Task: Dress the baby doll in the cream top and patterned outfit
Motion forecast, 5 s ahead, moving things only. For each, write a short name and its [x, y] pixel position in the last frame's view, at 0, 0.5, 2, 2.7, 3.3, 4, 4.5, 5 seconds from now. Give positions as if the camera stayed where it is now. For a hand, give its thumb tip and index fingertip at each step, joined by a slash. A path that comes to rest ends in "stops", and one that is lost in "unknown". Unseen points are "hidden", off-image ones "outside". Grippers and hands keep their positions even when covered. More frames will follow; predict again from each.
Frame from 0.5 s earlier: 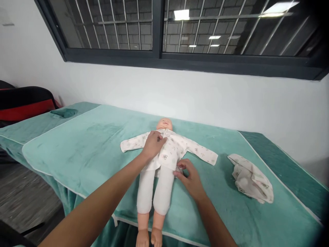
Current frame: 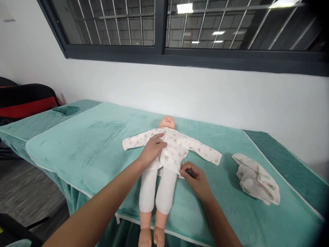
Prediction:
baby doll: [163, 161] [163, 161] [169, 142] stops
cream baby top: [169, 148] [169, 147] [172, 133] [172, 133] [172, 134] [170, 133] [164, 132] [156, 132]
left hand: [166, 143]/[161, 150] [165, 153]/[158, 160] [157, 129]/[155, 127] [136, 129]/[137, 128] [134, 137]/[137, 130] [137, 140]/[140, 137] [138, 141]/[142, 138] [138, 141]/[143, 139]
right hand: [182, 170]/[183, 174] [178, 171]/[180, 175] [191, 131]/[185, 129] [208, 139]/[207, 134] [204, 145]/[206, 141] [187, 155]/[185, 152] [171, 150]/[170, 142] [163, 152]/[159, 149]

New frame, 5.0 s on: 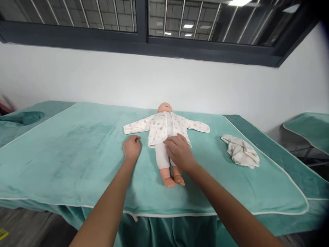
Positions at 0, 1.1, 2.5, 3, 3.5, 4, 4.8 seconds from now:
patterned baby pants: [242, 151] [172, 169] [114, 201] [175, 200] [160, 193] [162, 192] [180, 225]
left hand: [136, 140]/[140, 138] [182, 181]/[167, 143] unknown
right hand: [169, 146]/[164, 144] [187, 173]/[176, 147] [175, 226]/[183, 198] [183, 155]/[189, 162] [180, 160]/[170, 167] [169, 177]/[162, 171] [191, 195]/[176, 186]

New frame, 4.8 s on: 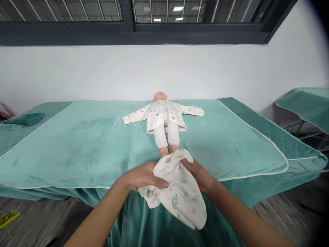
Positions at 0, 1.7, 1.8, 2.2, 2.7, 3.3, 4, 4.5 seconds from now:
baby doll: [165, 124] [167, 117] [167, 116] [166, 117] stops
patterned baby pants: [177, 187] [171, 143] [171, 142] [168, 140] [164, 140] [163, 143] [165, 142] [169, 141]
left hand: [169, 185]/[172, 180] [176, 123]/[176, 122] [174, 122]/[175, 120] [170, 123]/[170, 120] [168, 123]/[166, 123] [167, 124]/[165, 124] [166, 121]/[165, 123] [167, 124]/[167, 124]
right hand: [182, 159]/[171, 156] [185, 128]/[183, 125] [185, 126]/[182, 124] unknown

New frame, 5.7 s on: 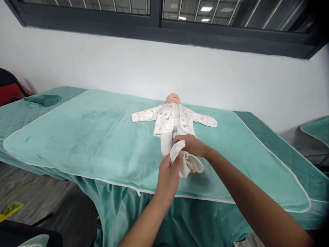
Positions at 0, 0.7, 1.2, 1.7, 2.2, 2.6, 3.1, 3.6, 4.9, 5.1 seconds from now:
patterned baby pants: [185, 160] [175, 166] [174, 156] [175, 159] [170, 157] [171, 150] [171, 149] [172, 149] [175, 149] [175, 149]
left hand: [181, 153]/[183, 155] [165, 167]/[166, 166] [161, 149]/[161, 156] [163, 160]/[161, 159] [156, 140]/[159, 139] [157, 133]/[159, 130] [166, 160]/[166, 163] [161, 154]/[161, 157] [136, 122]/[136, 122] [143, 122]/[143, 117]
right hand: [177, 151]/[175, 149] [175, 154]/[177, 153] [177, 149]/[174, 150] [176, 153]/[176, 153] [173, 155]/[174, 151] [174, 141]/[175, 143] [176, 140]/[176, 142] [175, 141]/[176, 142] [211, 126]/[212, 132] [212, 129]/[213, 130]

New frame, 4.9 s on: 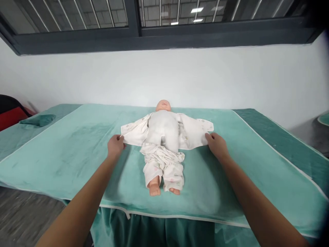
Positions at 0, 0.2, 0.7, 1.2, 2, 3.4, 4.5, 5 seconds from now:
patterned baby pants: [163, 165] [163, 165] [163, 165] [163, 165] [163, 166] [161, 170] [163, 172] [163, 163]
left hand: [123, 137]/[125, 136] [130, 136]/[130, 130] [146, 118]/[146, 119] [138, 115]/[137, 118] [146, 148]/[148, 145] [149, 156]/[151, 159] [159, 161]/[162, 160] [158, 144]/[153, 145]
right hand: [206, 133]/[208, 140] [206, 136]/[208, 138] [179, 120]/[176, 115] [181, 121]/[179, 116] [178, 152]/[176, 150] [176, 161]/[173, 160] [173, 159]/[171, 156] [176, 148]/[183, 150]

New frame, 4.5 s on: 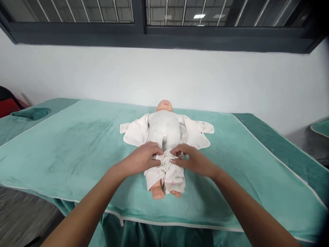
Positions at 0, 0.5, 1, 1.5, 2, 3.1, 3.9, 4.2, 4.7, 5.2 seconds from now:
patterned baby pants: [165, 171] [166, 163] [165, 159] [165, 157] [165, 159] [166, 156] [167, 157] stops
left hand: [159, 160]/[163, 159] [159, 142]/[154, 143] [151, 133]/[149, 137] [153, 126]/[151, 132] [151, 141]/[151, 136] [154, 135]/[152, 135] [155, 134]/[152, 132] [154, 135]/[152, 132] [151, 129]/[151, 126] [152, 128]/[151, 130]
right hand: [174, 159]/[173, 156] [178, 147]/[184, 149] [179, 135]/[181, 137] [176, 126]/[179, 132] [181, 141]/[179, 137] [178, 137]/[181, 134] [177, 133]/[174, 128] [176, 133]/[175, 129] [179, 132]/[180, 127] [176, 130]/[179, 130]

